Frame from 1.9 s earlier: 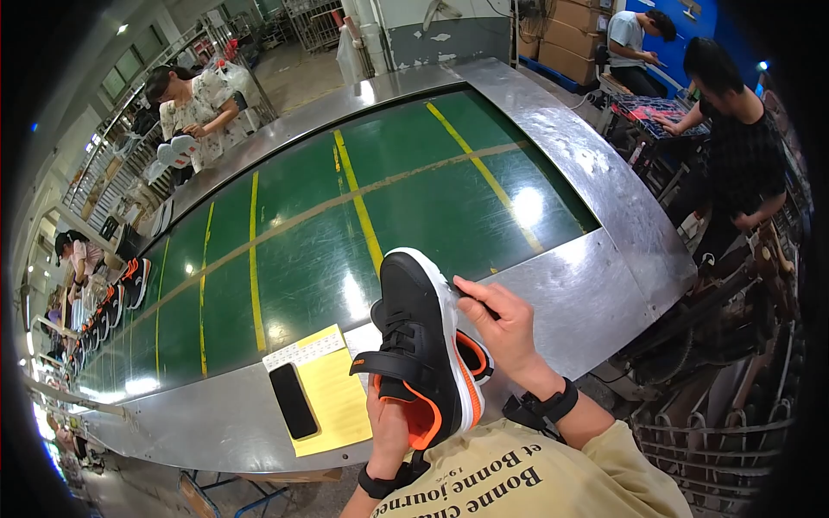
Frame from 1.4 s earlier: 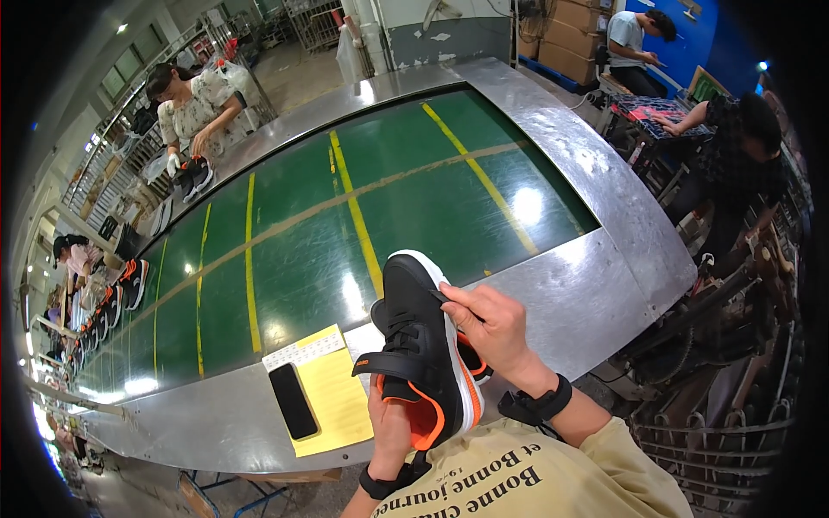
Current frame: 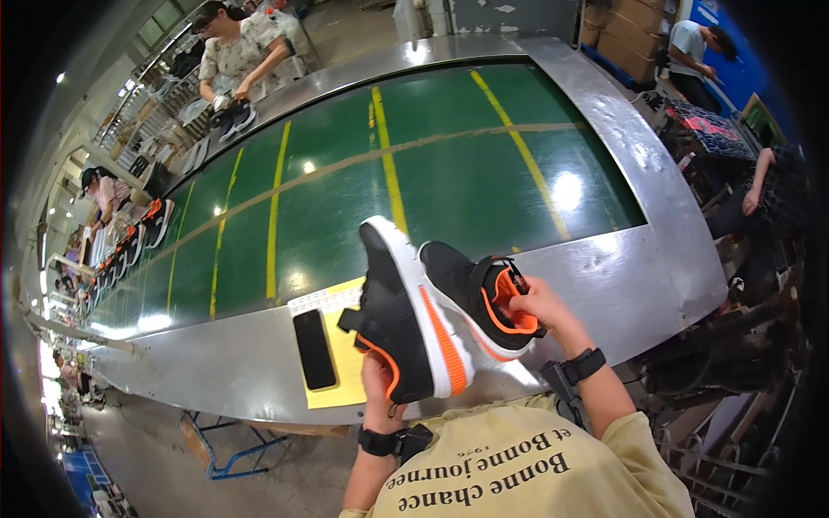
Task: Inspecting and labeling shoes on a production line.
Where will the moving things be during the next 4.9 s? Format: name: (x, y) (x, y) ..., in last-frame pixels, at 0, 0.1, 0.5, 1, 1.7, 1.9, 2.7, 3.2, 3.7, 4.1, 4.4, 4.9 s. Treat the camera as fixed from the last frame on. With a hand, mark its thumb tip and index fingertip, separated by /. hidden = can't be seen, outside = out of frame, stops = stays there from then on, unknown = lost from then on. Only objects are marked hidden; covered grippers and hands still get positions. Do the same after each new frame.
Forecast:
black and orange sneaker: (405, 321) (399, 324) (408, 321) (416, 292) (424, 318) (419, 313) (435, 293) (444, 311) (452, 338) stops
black and orange sneaker: (479, 298) (473, 291) (475, 284) (499, 264) (496, 302) (499, 289) (493, 273) (496, 296) (494, 313) (505, 308) (508, 302) (495, 304)
small black thread snips: (514, 276) hidden hidden hidden hidden hidden hidden hidden (531, 291) (540, 284) (540, 273) (540, 252)
left hand: (373, 343)/(391, 327) (367, 344)/(386, 327) (373, 344)/(395, 329) (426, 343)/(389, 300) (406, 310)/(395, 304) (386, 304)/(402, 300) (412, 289)/(438, 278) (416, 324)/(409, 313) (520, 274)/(498, 224) (522, 284)/(512, 242) (514, 262)/(500, 240) (497, 297)/(491, 285)
right hand: (508, 307)/(499, 291) (508, 307)/(499, 291) (509, 314)/(501, 292) (525, 306)/(512, 277) (513, 284)/(504, 282) (525, 270)/(502, 276) (510, 272)/(488, 276) (527, 300)/(531, 279) (533, 298)/(529, 292) (526, 289)/(520, 288) (527, 277)/(522, 282) (524, 257)/(520, 262)

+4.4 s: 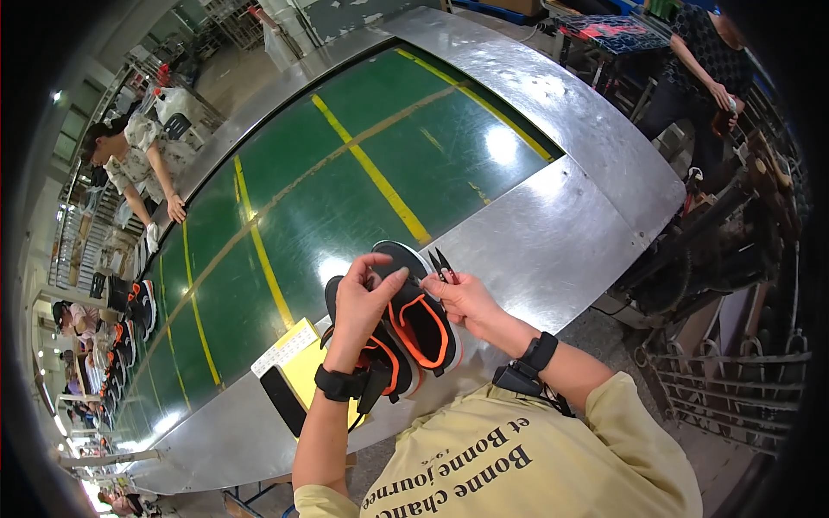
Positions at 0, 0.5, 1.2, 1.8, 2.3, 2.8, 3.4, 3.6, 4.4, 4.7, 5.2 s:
black and orange sneaker: (382, 359) (382, 359) (382, 359) (382, 359) (382, 359) (340, 357) (343, 316) (309, 231) (242, 178) stops
black and orange sneaker: (417, 311) (407, 316) (397, 322) (398, 320) (381, 308) (372, 320) (327, 276) (296, 190) (226, 198) stops
small black thread snips: (443, 268) (435, 248) (429, 279) (424, 304) (457, 294) stops
left hand: (402, 273)/(386, 255) (402, 311)/(397, 298) (379, 334)/(367, 297) (388, 338)/(370, 296) (321, 377)/(305, 364) (343, 372)/(339, 362) (363, 353)/(359, 345) (382, 349)/(373, 341) (378, 341)/(377, 337) (379, 341)/(374, 337) (304, 410)/(276, 409)
right hand: (427, 280)/(428, 284) (417, 260)/(417, 265) (539, 182)/(562, 161) (415, 324)/(420, 292) (411, 380)/(392, 346) (410, 400)/(381, 369) (364, 299)/(362, 282) (302, 187)/(308, 188) (337, 303)/(333, 300) (372, 326)/(366, 330) (356, 350)/(351, 349)

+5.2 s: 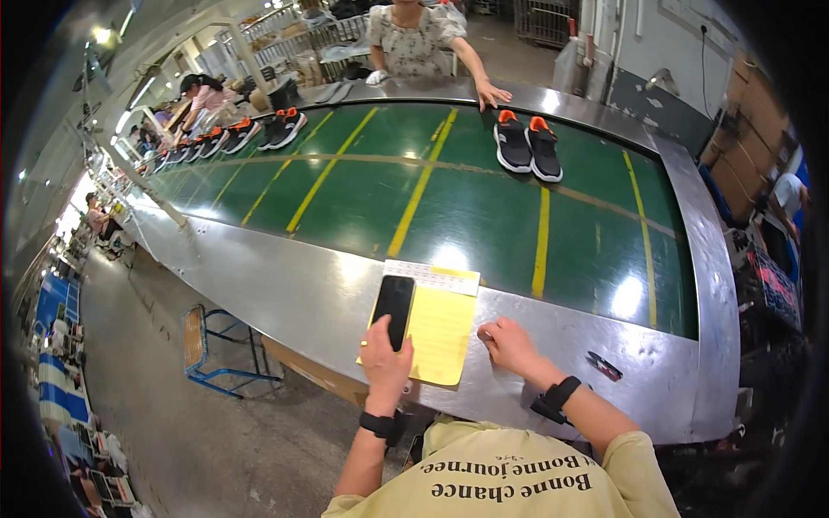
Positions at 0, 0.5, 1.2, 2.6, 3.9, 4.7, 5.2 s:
small white sticker label: hidden hidden hidden hidden hidden (396, 282) (396, 303)
left hand: (406, 341)/(387, 317) (420, 316)/(390, 286) (432, 301)/(411, 275) (429, 308)/(408, 277) (433, 308)/(412, 277) (434, 307)/(415, 281) (435, 296)/(424, 277)
right hand: (489, 340)/(485, 336) (459, 274)/(450, 265) (441, 281)/(438, 277) (440, 273)/(432, 269) (434, 270)/(426, 269) (403, 276)/(406, 277) (395, 278)/(392, 268)

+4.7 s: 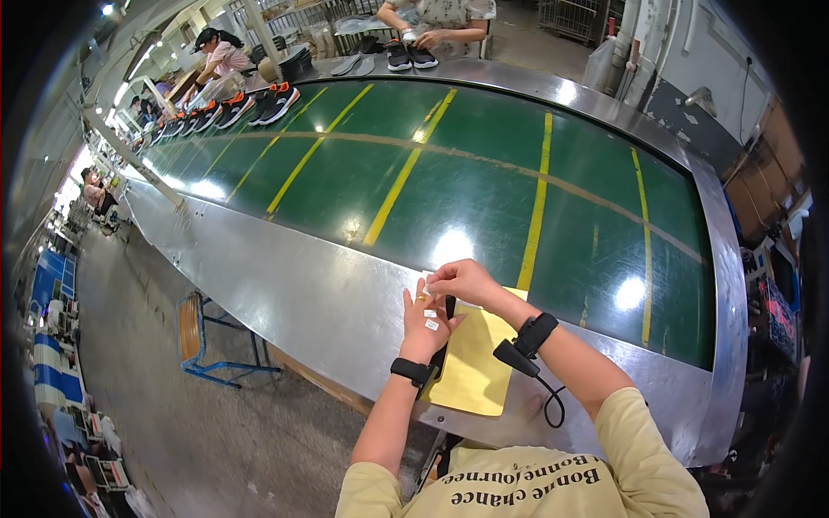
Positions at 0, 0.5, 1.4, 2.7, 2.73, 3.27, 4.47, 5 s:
small white sticker label: (431, 325) (437, 324) (432, 327) (431, 331) (432, 331) (432, 326) (542, 377) (548, 384)
small white sticker label: (430, 313) (435, 312) (430, 314) (429, 316) (429, 316) (430, 312) (551, 353) (538, 368)
small white sticker label: (422, 290) (418, 311) (413, 315) (412, 318) (413, 318) (414, 315) (533, 345) (540, 348)
small white sticker label: hidden hidden hidden (417, 340) (418, 339) (419, 335) (520, 385) (526, 388)
left hand: (460, 316)/(440, 285) (464, 307)/(450, 282) (459, 317)/(438, 284) (461, 318)/(439, 284) (461, 318)/(439, 284) (463, 318)/(441, 285) (565, 356)/(577, 326) (572, 371)/(590, 341)
right hand: (432, 285)/(434, 285) (422, 285)/(417, 273) (447, 270)/(445, 267) (436, 283)/(434, 281) (436, 282)/(434, 280) (452, 273)/(448, 272) (582, 400)/(591, 382) (587, 385)/(589, 361)

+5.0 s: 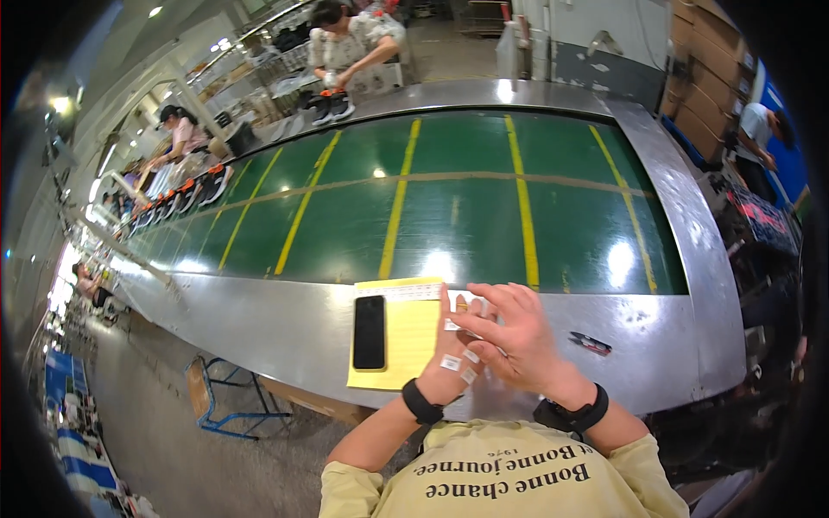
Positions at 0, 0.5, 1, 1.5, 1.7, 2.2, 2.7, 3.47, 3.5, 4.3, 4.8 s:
small black thread snips: (591, 343) (588, 358) (574, 344) (563, 334) (557, 322) (538, 331) (531, 315) stops
small white sticker label: (471, 355) (473, 372) (488, 373) (482, 374) (481, 378) (483, 378) hidden hidden hidden (488, 380) (489, 381)
small white sticker label: (471, 346) (478, 360) (490, 363) (486, 363) (483, 366) (485, 366) hidden hidden hidden (490, 367) (490, 368)
small white sticker label: (452, 324) (465, 353) (475, 359) (469, 358) (468, 360) (470, 361) hidden hidden hidden (475, 363) (476, 364)
small white sticker label: (449, 363) (457, 373) (474, 376) (470, 378) (467, 380) (469, 381) hidden hidden hidden (474, 383) (475, 384)
small white sticker label: (468, 376) (469, 385) (486, 386) (482, 387) (479, 390) (481, 391) hidden hidden hidden (487, 392) (487, 394)
left hand: (494, 338)/(501, 306) (493, 376)/(497, 349) (499, 378)/(498, 354) stops
right hand: (475, 341)/(462, 316) (539, 370)/(537, 359) (575, 352)/(584, 336) (558, 342)/(565, 330) (555, 317)/(558, 313) (528, 331)/(532, 322) stops

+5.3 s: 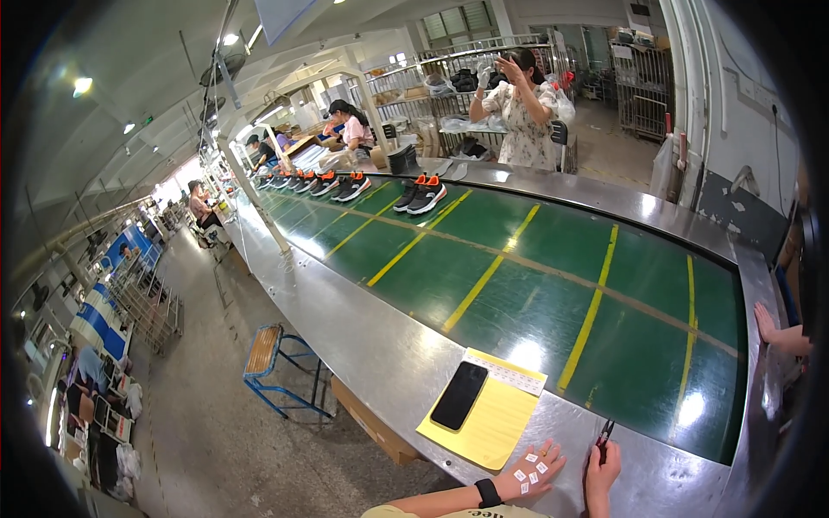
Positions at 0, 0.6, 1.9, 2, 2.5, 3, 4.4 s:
small black thread snips: (604, 438) (607, 437) (616, 440) (619, 442) (585, 436) (583, 432) (602, 441)
small white sticker label: (534, 477) (537, 478) (553, 477) (552, 476) (526, 471) (497, 465) (532, 474)
small white sticker label: (541, 467) (544, 467) (557, 467) (559, 468) (510, 456) (507, 454) (539, 463)
small white sticker label: (531, 457) (534, 458) (548, 458) (549, 458) (504, 446) (499, 445) (530, 455)
small white sticker label: (519, 475) (524, 475) (539, 474) (540, 475) (513, 468) (483, 459) (520, 471)
small white sticker label: (525, 487) (529, 487) (545, 487) (544, 487) (517, 481) (487, 473) (524, 484)
left hand: (547, 486)/(562, 457) (549, 486)/(565, 457) (559, 489)/(575, 459) (559, 489)/(576, 459) (529, 479)/(542, 452) (528, 478)/(540, 447) (544, 484)/(558, 453)
right hand: (596, 450)/(601, 446) (599, 450)/(603, 445) (606, 450)/(612, 444) (609, 452)/(612, 449) (579, 444)/(585, 437) (579, 440)/(582, 436) (592, 449)/(597, 450)

